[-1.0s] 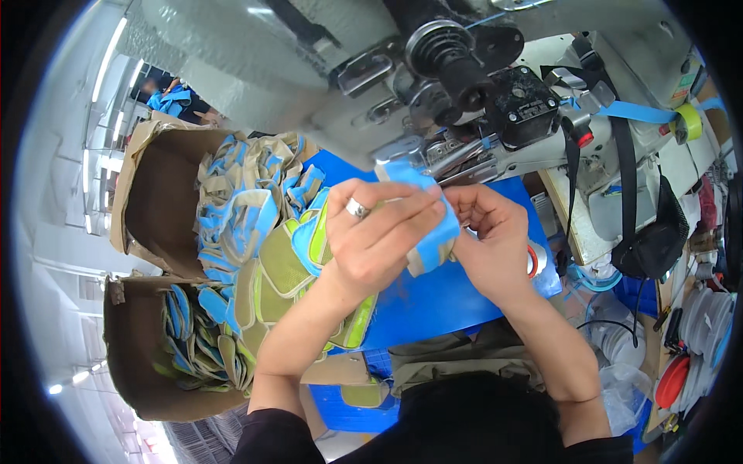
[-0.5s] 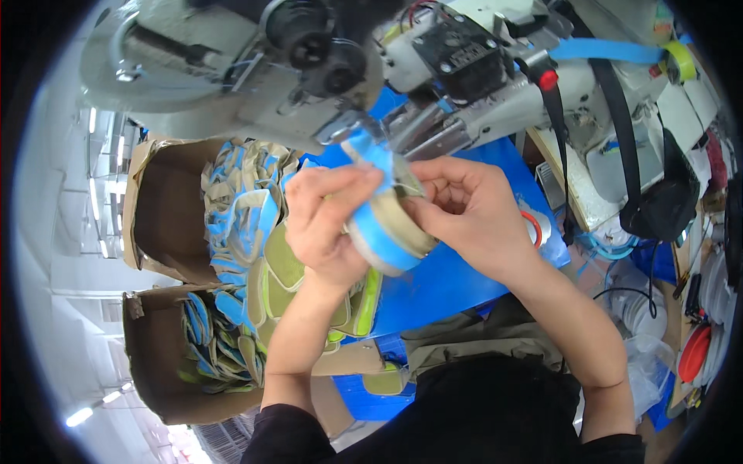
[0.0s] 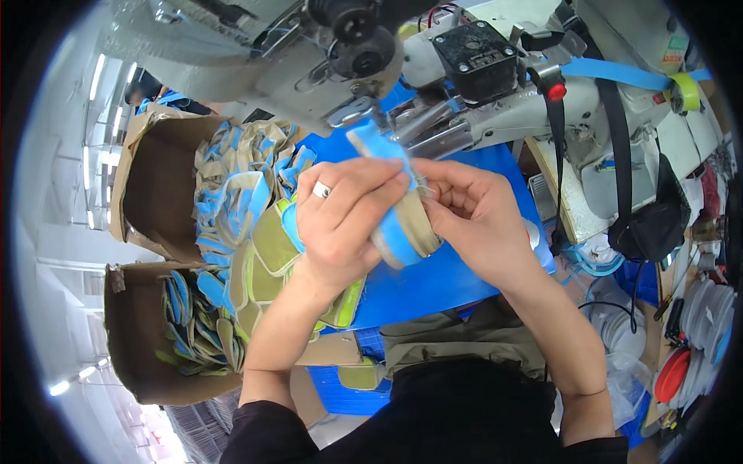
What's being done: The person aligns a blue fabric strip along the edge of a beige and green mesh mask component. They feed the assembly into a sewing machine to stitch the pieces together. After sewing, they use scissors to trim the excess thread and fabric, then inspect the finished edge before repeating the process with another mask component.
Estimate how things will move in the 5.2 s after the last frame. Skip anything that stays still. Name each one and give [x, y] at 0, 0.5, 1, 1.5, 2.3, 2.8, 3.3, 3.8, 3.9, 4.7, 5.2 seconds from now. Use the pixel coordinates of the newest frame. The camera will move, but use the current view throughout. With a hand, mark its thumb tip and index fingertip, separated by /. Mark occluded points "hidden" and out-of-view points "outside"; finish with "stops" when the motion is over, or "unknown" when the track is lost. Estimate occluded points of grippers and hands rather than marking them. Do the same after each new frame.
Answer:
blue and beige fabric piece with green mesh: [398, 206] [397, 213] [382, 217] [399, 211] [398, 191] [396, 195] [358, 194] [355, 188] [355, 190] [394, 196] [385, 193]
left hand: [403, 209]/[401, 177] [399, 220]/[398, 189] [405, 231]/[401, 185] [409, 228]/[409, 195] [400, 203]/[403, 169] [402, 209]/[401, 172] [372, 191]/[365, 163] [354, 181]/[365, 149] [360, 189]/[371, 155] [398, 215]/[395, 178] [358, 192]/[358, 162]
right hand: [417, 204]/[406, 169] [416, 224]/[407, 189] [412, 221]/[409, 193] [420, 209]/[410, 182] [426, 180]/[417, 159] [427, 182]/[417, 164] [409, 191]/[400, 173] [413, 188]/[401, 171] [415, 188]/[402, 171] [416, 179]/[405, 163] [403, 193]/[409, 166]

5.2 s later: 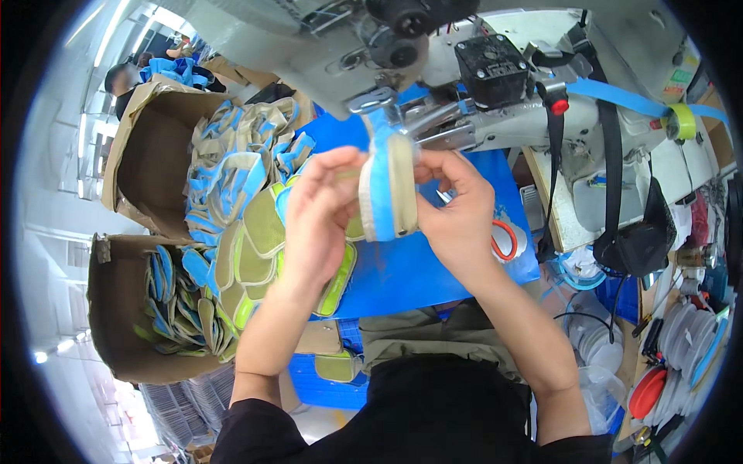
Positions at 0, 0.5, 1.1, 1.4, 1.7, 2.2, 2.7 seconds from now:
left hand: [362, 179]/[364, 150] [386, 156]/[395, 149] [404, 155]/[407, 145] [399, 161]/[401, 149] [395, 168]/[395, 149] [410, 169]/[404, 146] [405, 155]/[396, 128]

